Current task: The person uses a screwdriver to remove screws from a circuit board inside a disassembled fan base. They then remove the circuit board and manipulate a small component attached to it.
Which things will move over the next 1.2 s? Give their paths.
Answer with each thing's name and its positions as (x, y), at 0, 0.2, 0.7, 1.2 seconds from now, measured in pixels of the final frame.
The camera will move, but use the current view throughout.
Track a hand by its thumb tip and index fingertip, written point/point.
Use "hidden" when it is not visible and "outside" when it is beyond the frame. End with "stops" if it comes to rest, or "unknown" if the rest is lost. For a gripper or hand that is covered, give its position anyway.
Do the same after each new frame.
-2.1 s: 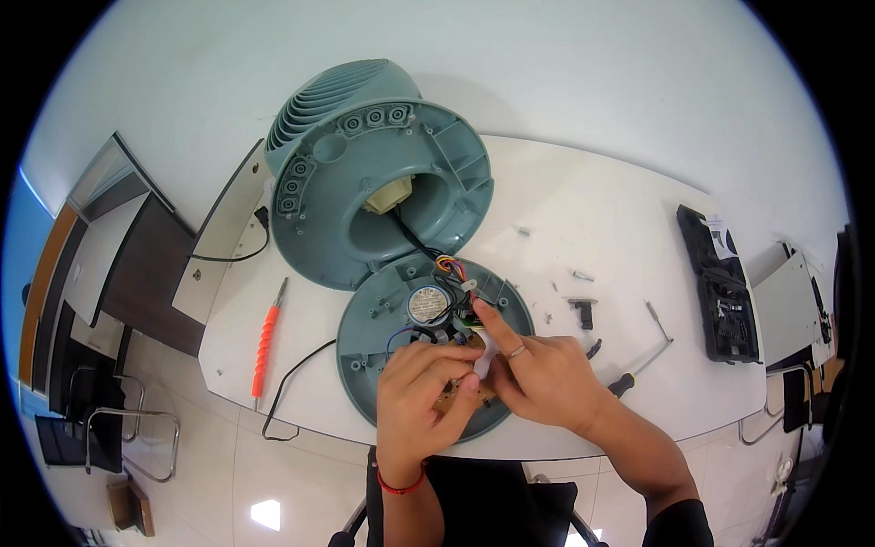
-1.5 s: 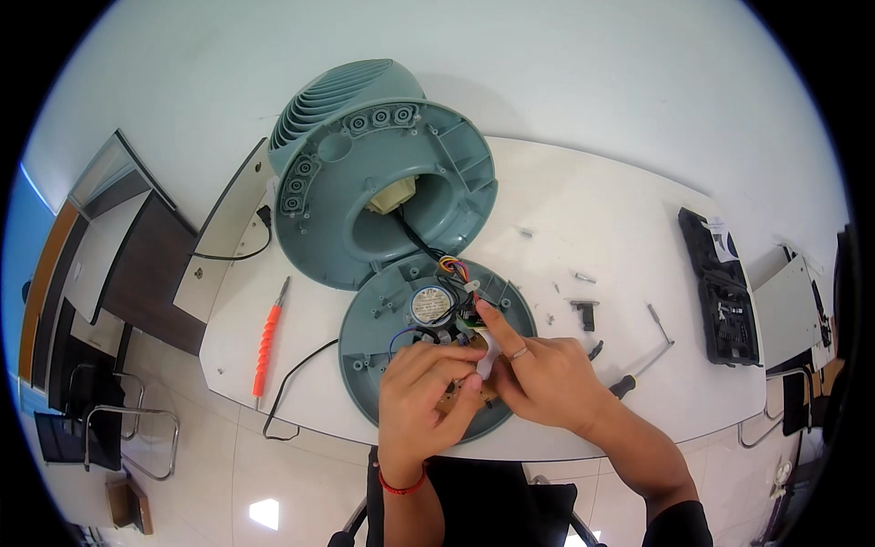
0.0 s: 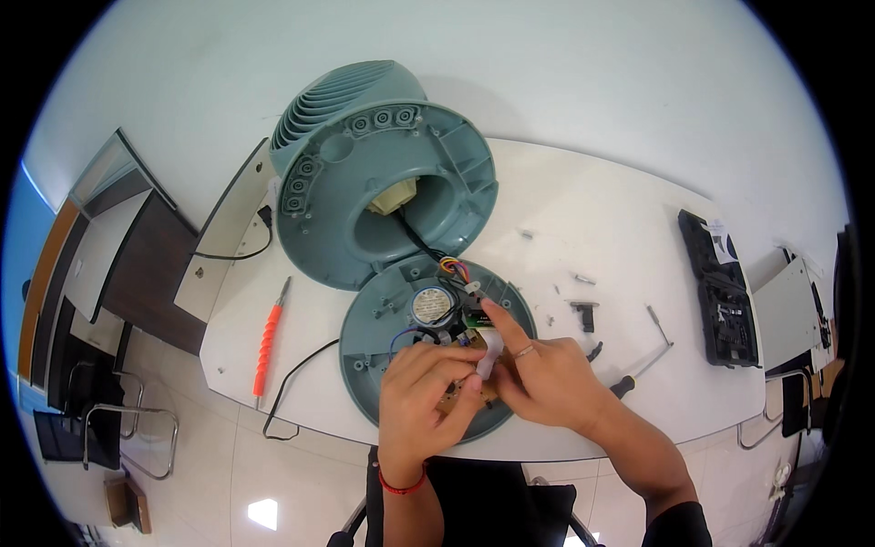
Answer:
white ribbon cable with small green board: (491, 349) (492, 349) (479, 333) (479, 333)
right hand: (508, 369)/(494, 297) (508, 368)/(493, 299) (565, 331)/(541, 307) outside

